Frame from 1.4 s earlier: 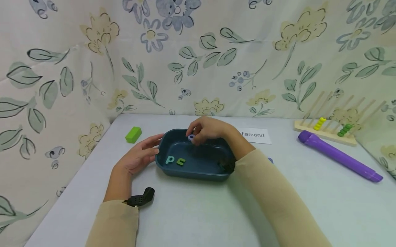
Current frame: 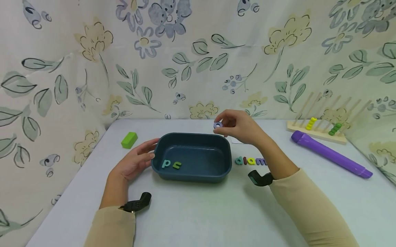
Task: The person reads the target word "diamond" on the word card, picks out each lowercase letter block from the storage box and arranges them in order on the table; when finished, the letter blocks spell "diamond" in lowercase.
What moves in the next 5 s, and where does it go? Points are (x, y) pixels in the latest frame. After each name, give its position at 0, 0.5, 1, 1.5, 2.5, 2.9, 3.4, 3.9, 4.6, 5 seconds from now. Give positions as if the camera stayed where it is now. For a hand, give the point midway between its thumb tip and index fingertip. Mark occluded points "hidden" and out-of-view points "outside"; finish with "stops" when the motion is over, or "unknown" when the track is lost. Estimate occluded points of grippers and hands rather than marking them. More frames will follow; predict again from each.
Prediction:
purple letter o block: (218, 126) (240, 130) (256, 135) (266, 140) (275, 149) (274, 154) (276, 159) (273, 161) stops
right hand: (214, 128) (237, 133) (252, 138) (263, 142) (273, 152) (272, 155) (274, 162) (271, 164) stops

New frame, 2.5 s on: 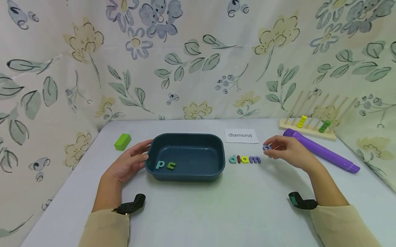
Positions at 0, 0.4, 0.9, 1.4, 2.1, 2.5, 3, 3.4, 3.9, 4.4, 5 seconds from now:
purple letter o block: (267, 148) (266, 152) (269, 157) (266, 159) stops
right hand: (265, 150) (264, 153) (266, 160) (264, 162) (265, 162) (264, 162) (265, 154) (256, 142) (237, 131) (214, 125) (191, 127)

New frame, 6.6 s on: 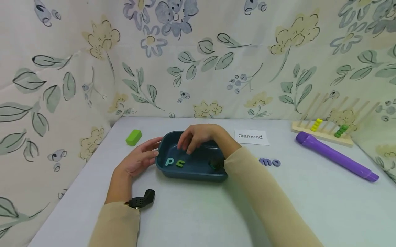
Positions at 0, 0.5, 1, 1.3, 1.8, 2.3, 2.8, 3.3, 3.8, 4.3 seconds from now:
green letter n block: (180, 163) (180, 163) (182, 164) (183, 164) (182, 165) (179, 169) (179, 169) (181, 169) (182, 167) (182, 151)
right hand: (182, 152) (180, 161) (182, 164) (184, 165) (183, 166) (179, 165) (179, 172) (181, 171) (183, 168) (183, 152)

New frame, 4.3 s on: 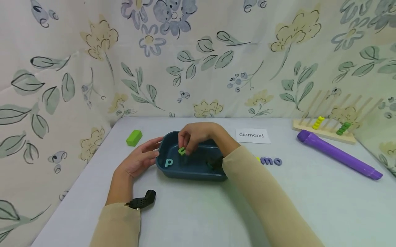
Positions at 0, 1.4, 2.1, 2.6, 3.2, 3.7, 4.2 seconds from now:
green letter n block: (182, 151) (192, 140) (198, 135) (207, 129) (221, 128) (231, 132) (243, 137)
right hand: (183, 152) (191, 143) (197, 137) (205, 131) (220, 131) (229, 134) (243, 139)

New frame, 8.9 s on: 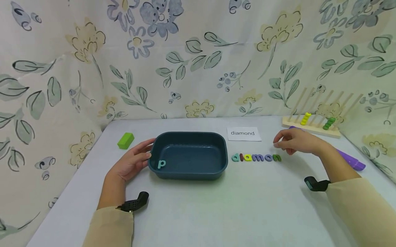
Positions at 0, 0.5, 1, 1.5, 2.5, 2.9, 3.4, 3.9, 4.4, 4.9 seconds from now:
right hand: (275, 146) (264, 131) (248, 126) (231, 124) (191, 132) (184, 137) (175, 144) (165, 149) (161, 159) (165, 165)

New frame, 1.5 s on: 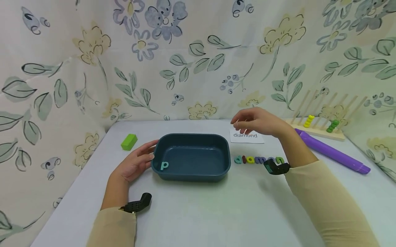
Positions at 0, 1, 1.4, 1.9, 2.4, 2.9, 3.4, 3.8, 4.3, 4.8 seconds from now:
right hand: (234, 126) (194, 134) (187, 138) (178, 145) (168, 151) (164, 160) (168, 166) stops

